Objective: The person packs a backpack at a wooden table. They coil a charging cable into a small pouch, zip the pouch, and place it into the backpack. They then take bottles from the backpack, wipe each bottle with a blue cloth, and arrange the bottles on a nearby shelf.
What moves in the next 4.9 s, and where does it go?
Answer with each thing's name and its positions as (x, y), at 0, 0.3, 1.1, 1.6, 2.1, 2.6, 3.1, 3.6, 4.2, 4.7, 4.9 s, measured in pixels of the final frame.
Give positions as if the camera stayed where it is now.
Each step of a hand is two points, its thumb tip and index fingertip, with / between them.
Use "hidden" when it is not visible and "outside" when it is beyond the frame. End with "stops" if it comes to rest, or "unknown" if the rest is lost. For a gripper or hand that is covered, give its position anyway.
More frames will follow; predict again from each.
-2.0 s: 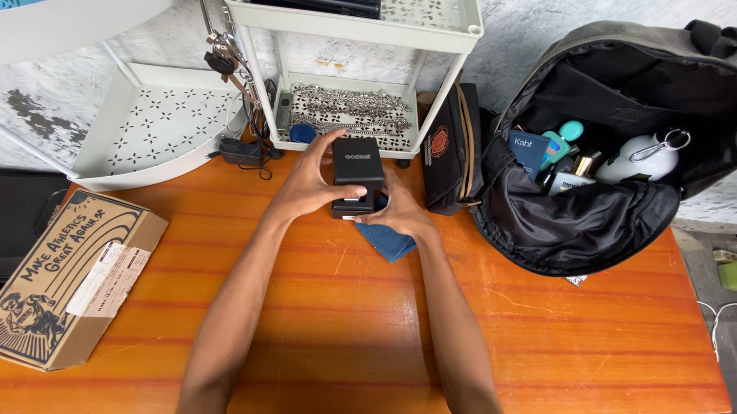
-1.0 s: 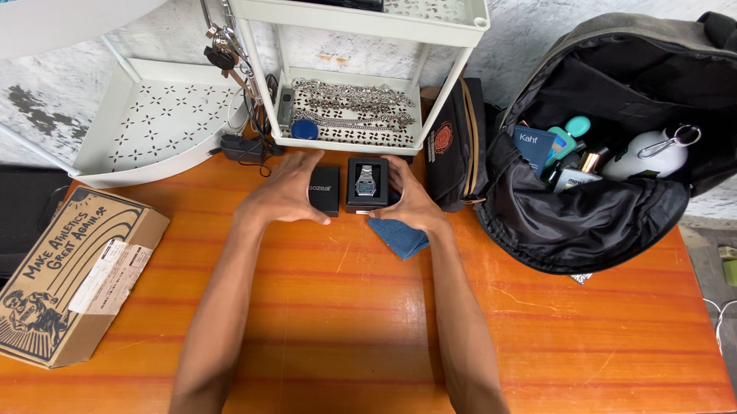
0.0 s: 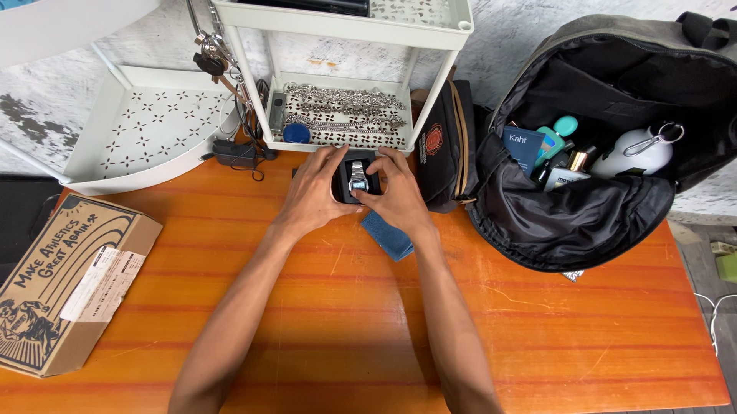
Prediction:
silver digital watch: (358, 179) (357, 177) (362, 178) (379, 168) (390, 161) (407, 152) (393, 139) (397, 139) (416, 69) (402, 134) (399, 138)
left hand: (359, 214)/(345, 146) (360, 214)/(346, 147) (354, 216)/(341, 156) (355, 215)/(342, 154) (373, 186)/(372, 179) (402, 187)/(397, 142) (373, 153)/(394, 131) (391, 153)/(398, 133) (409, 86)/(416, 59) (388, 144)/(408, 126) (391, 143)/(401, 133)
right hand: (354, 196)/(370, 174) (354, 193)/(369, 179) (367, 175)/(363, 180) (387, 159)/(385, 161) (402, 155)/(399, 158) (417, 147)/(411, 147) (400, 141)/(396, 137) (403, 150)/(409, 133) (409, 143)/(406, 136) (420, 142)/(413, 137) (419, 142)/(413, 137)

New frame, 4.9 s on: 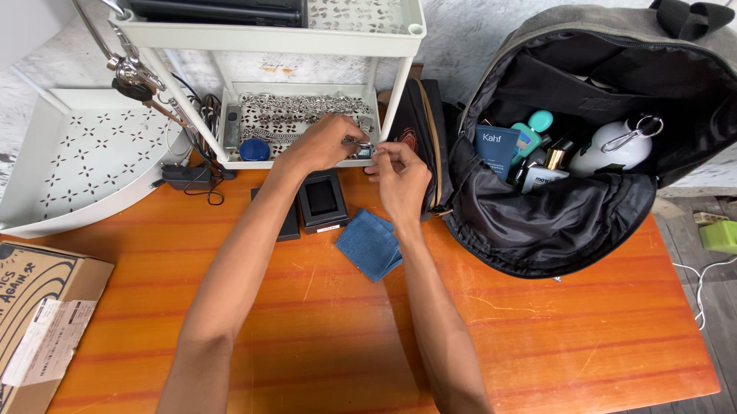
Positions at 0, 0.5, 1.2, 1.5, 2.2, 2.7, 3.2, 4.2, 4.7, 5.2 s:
silver digital watch: (360, 148) (361, 149) (362, 135) (366, 127) (359, 157) (362, 163) (338, 175) (335, 185) (337, 190) (339, 196)
left hand: (355, 152)/(365, 140) (347, 137)/(365, 129) (360, 148)/(351, 141) (368, 147)/(359, 132) (346, 178)/(351, 151) (332, 166)/(336, 170) (327, 150)/(335, 156) (330, 182)/(333, 181) (330, 192)/(339, 183) (334, 197)/(340, 196)
right hand: (383, 151)/(377, 146) (378, 153)/(372, 146) (379, 171)/(386, 158) (375, 167)/(381, 158) (369, 164)/(371, 148) (388, 163)/(384, 155) (351, 164)/(365, 143) (342, 163)/(346, 151) (360, 159)/(357, 152) (359, 162)/(353, 160)

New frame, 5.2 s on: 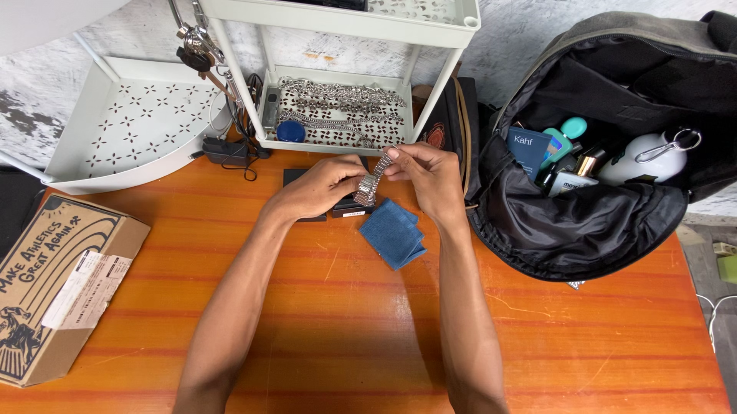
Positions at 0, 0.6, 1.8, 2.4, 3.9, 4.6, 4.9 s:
silver digital watch: (370, 184) (360, 185) (364, 181) (368, 164) (350, 160) (368, 157) (379, 153)
left hand: (364, 185)/(370, 185) (354, 176)/(344, 191) (364, 169)/(367, 181) (362, 158)/(358, 162) (337, 128)/(344, 151) (349, 139)/(361, 146) (373, 171)/(374, 142)
right hand: (393, 152)/(387, 150) (379, 166)/(373, 164) (373, 174)/(367, 159) (376, 168)/(378, 143) (354, 178)/(354, 160) (376, 165)/(368, 146) (385, 160)/(385, 146)

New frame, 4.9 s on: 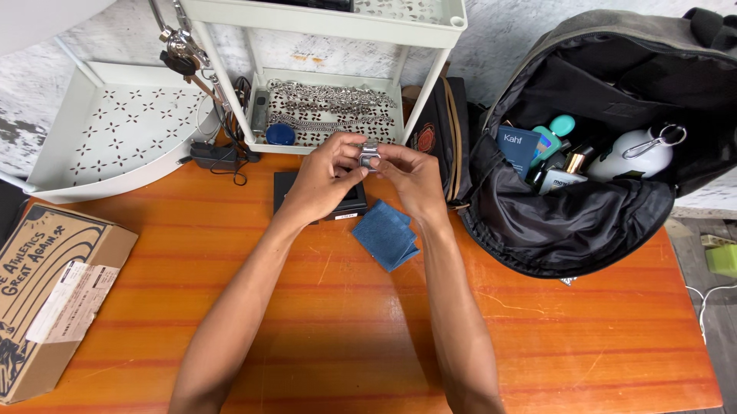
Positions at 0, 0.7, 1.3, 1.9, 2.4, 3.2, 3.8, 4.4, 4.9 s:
silver digital watch: (368, 155) (401, 94) (388, 150) (388, 171) (374, 162) (364, 173) (369, 160) (375, 150) (377, 150)
left hand: (363, 173)/(363, 144) (390, 105)/(401, 78) (364, 154)/(375, 129) (363, 191)/(386, 182) (373, 181)/(374, 172) (355, 153)/(362, 162) (362, 163)/(366, 146) (366, 162)/(368, 146) (373, 171)/(371, 145)
right hand: (375, 162)/(374, 148) (423, 143)/(421, 127) (376, 164)/(378, 132) (400, 154)/(397, 125) (380, 166)/(376, 141) (365, 181)/(362, 162) (374, 168)/(375, 157) (382, 161)/(382, 152) (382, 165)/(383, 152)

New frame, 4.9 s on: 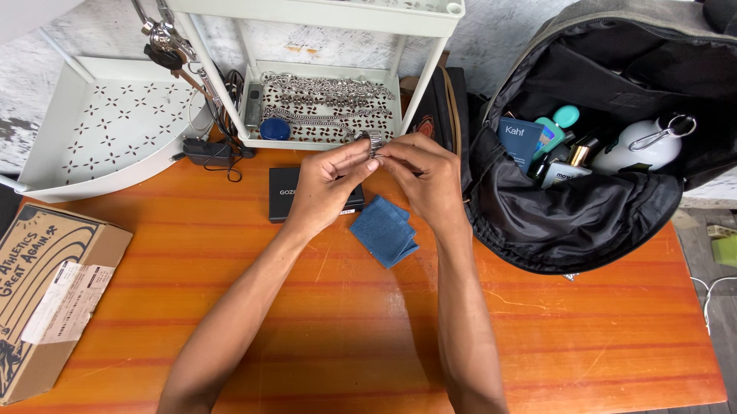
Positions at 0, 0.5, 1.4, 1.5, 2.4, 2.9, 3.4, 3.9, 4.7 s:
black watch box base: (351, 197) (351, 197) (351, 197) (351, 197) (351, 197) (351, 197) (351, 197) (351, 197) (332, 192)
silver digital watch: (373, 144) (375, 146) (381, 155) (384, 153) (401, 145) (387, 108) (389, 129) stops
left hand: (372, 166)/(370, 139) (368, 162)/(369, 144) (344, 148)/(344, 132) (354, 151)/(363, 154) (401, 163)/(407, 142) (400, 121)/(388, 105) (379, 121)/(388, 112) (378, 121)/(373, 99) (293, 236)/(286, 170)
right hand: (381, 159)/(382, 146) (378, 161)/(390, 135) (368, 174)/(381, 145) (372, 169)/(388, 142) (418, 154)/(430, 111) (425, 145)/(427, 121) (422, 146)/(421, 131) (418, 148)/(416, 133) (348, 223)/(351, 164)

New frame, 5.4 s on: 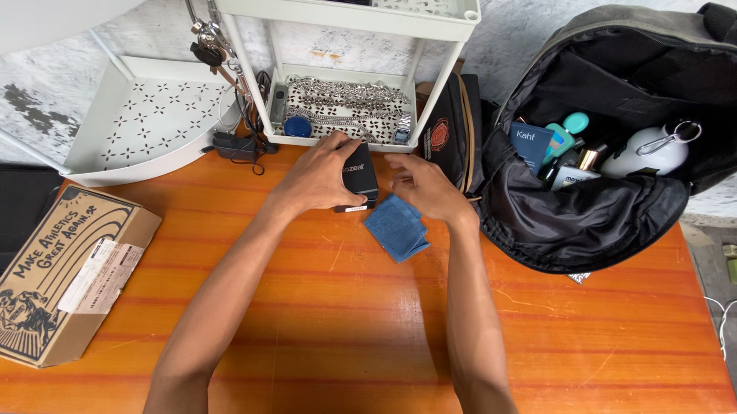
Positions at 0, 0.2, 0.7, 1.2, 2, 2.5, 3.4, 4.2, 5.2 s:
black Gozeal box lid: (356, 174) (357, 173) (358, 174) (333, 186) (192, 187) (200, 192) stops
black watch box base: (357, 204) (357, 204) (361, 197) (338, 215) (201, 216) (208, 222) stops
blue cloth: (396, 228) (396, 228) (396, 228) (396, 228) (396, 228) (396, 228) (396, 228) (396, 228) (397, 205)
white perfume bottle with gold cap: (575, 177) (575, 177) (575, 177) (575, 177) (575, 177) (575, 177) (558, 182) (590, 162) (347, 154)
left hand: (363, 208)/(354, 142) (363, 208)/(354, 144) (361, 217)/(361, 144) (329, 229)/(335, 155) (194, 237)/(183, 151) (387, 168)/(386, 148) (513, 211)/(513, 201) (572, 196)/(570, 146) (323, 127)/(372, 142)
right hand: (395, 186)/(390, 155) (390, 186)/(381, 149) (373, 183)/(370, 162) (356, 204)/(347, 178) (221, 226)/(218, 173) (411, 170)/(407, 149) (561, 201)/(594, 144) (615, 150)/(672, 88) (405, 211)/(404, 194)

